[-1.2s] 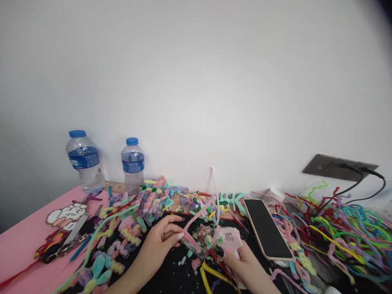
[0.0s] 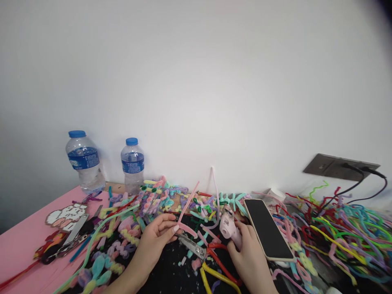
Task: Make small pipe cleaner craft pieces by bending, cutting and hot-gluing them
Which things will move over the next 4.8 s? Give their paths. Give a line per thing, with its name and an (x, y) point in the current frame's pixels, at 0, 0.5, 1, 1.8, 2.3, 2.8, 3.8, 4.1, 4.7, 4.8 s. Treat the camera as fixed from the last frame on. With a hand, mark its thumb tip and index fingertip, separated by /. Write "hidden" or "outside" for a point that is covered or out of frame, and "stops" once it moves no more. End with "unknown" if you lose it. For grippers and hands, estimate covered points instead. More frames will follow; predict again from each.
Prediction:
pink pipe cleaner: (182, 219) (201, 255) (206, 262) (201, 252) (200, 245) (201, 248) (202, 253) (202, 251) stops
left hand: (180, 223)/(177, 220) (198, 262)/(194, 252) (198, 282)/(197, 259) (194, 248)/(192, 246) (189, 238)/(188, 233) (189, 242)/(190, 234) (191, 243)/(190, 233) (192, 241)/(189, 232) (188, 238)/(187, 229) (188, 237)/(187, 229)
right hand: (234, 239)/(232, 225) (212, 255)/(210, 241) (208, 258)/(204, 264) (210, 254)/(206, 267) (215, 252)/(208, 253) (216, 248)/(213, 263) (217, 249)/(212, 262) (216, 249)/(212, 263) (213, 256)/(213, 266) (213, 254)/(214, 266)

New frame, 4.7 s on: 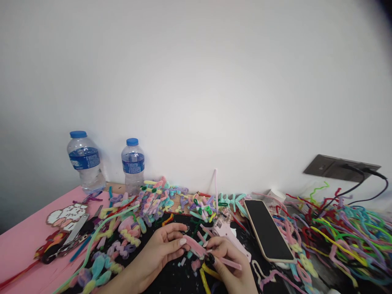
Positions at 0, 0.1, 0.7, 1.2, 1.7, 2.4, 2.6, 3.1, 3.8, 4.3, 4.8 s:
pink pipe cleaner: (200, 249) (200, 249) (200, 249) (200, 249) (197, 241) (199, 246) (199, 248) (199, 248) (199, 250) (196, 257) (197, 260)
left hand: (188, 238)/(187, 229) (188, 238)/(187, 230) (187, 237)/(186, 229) (190, 239)/(188, 232) (186, 234)/(185, 229) (191, 240)/(189, 235) (192, 243)/(191, 236) (193, 244)/(191, 237) (192, 252)/(194, 242) (192, 258)/(197, 260) (193, 261)/(196, 262)
right hand: (212, 256)/(212, 266) (212, 255)/(213, 266) (212, 255)/(215, 266) (214, 252)/(213, 261) (216, 249)/(207, 244) (209, 255)/(205, 245) (210, 255)/(204, 247) (208, 256)/(204, 252) (207, 256)/(202, 256) (203, 261)/(198, 264) (203, 261)/(201, 273)

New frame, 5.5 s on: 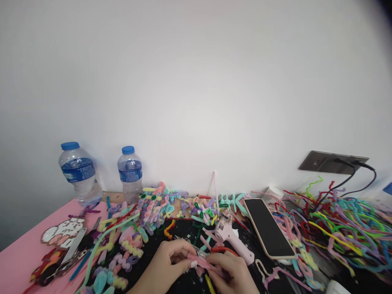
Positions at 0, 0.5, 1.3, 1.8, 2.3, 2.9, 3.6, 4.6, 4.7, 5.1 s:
left hand: (194, 262)/(196, 261) (195, 263)/(198, 260) (196, 266)/(197, 266) (196, 260)/(195, 259) (196, 258)/(194, 259) (194, 259)/(194, 261) (198, 269)/(199, 266) (199, 270)/(201, 269) (200, 272)/(201, 271) (197, 274)/(202, 267)
right hand: (211, 270)/(203, 266) (209, 274)/(199, 264) (207, 277)/(200, 269) (211, 274)/(202, 265) (213, 271)/(204, 266) (213, 267)/(210, 270) (210, 271)/(206, 272) stops

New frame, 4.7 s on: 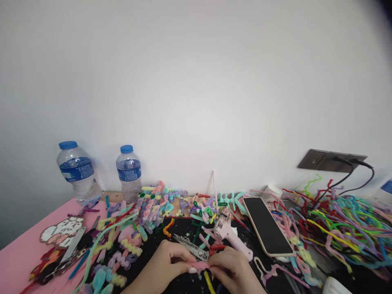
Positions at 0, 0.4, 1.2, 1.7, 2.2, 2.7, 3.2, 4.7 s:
pink pipe cleaner: (200, 265) (198, 263) (201, 260) (202, 264) (202, 257) (197, 261) (198, 259) (185, 234)
left hand: (199, 269)/(200, 269) (196, 272)/(201, 265) (196, 260)/(199, 259) (202, 267)/(202, 273) (200, 257)/(200, 267) (201, 261)/(199, 269) (201, 261)/(199, 268) (186, 232)/(186, 236)
right hand: (209, 265)/(205, 270) (208, 266)/(204, 270) (209, 264)/(206, 265) (209, 262)/(205, 265) (216, 257)/(207, 255) (216, 260)/(206, 255) (222, 253)/(215, 233) (229, 245)/(226, 236)

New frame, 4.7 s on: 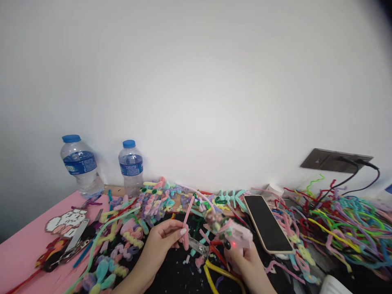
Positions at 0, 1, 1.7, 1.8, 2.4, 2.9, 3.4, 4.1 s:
pink pipe cleaner: (186, 229) (189, 233) (188, 231) (188, 231) (186, 228) (185, 226) (183, 224) (181, 221)
pale pink hot glue gun: (233, 233) (225, 241) (226, 240) (226, 241) (224, 242) (223, 243) (221, 244) (221, 246)
left hand: (186, 227)/(186, 230) (190, 233)/(188, 240) (188, 231)/(186, 236) (188, 231)/(186, 236) (187, 228)/(186, 233) (185, 226)/(185, 232) (184, 225)/(183, 229) (180, 222)/(180, 225)
right hand: (229, 241)/(226, 232) (219, 249)/(219, 250) (220, 248)/(219, 247) (219, 249)/(219, 249) (218, 252)/(217, 245) (218, 253)/(217, 243) (218, 257)/(216, 243) (218, 258)/(216, 245)

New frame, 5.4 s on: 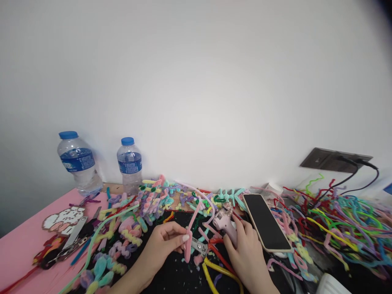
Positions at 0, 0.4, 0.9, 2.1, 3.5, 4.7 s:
pink pipe cleaner: (189, 233) (200, 265) (194, 246) stops
left hand: (191, 233)/(188, 240) (201, 265)/(199, 271) (195, 244)/(192, 245) (192, 235)/(188, 234) (192, 234)/(189, 234) (191, 232)/(189, 230)
right hand: (230, 232)/(232, 216) (222, 255)/(214, 241) (220, 248)/(214, 253) (213, 259)/(199, 244) (210, 259)/(199, 254) (205, 263)/(197, 263)

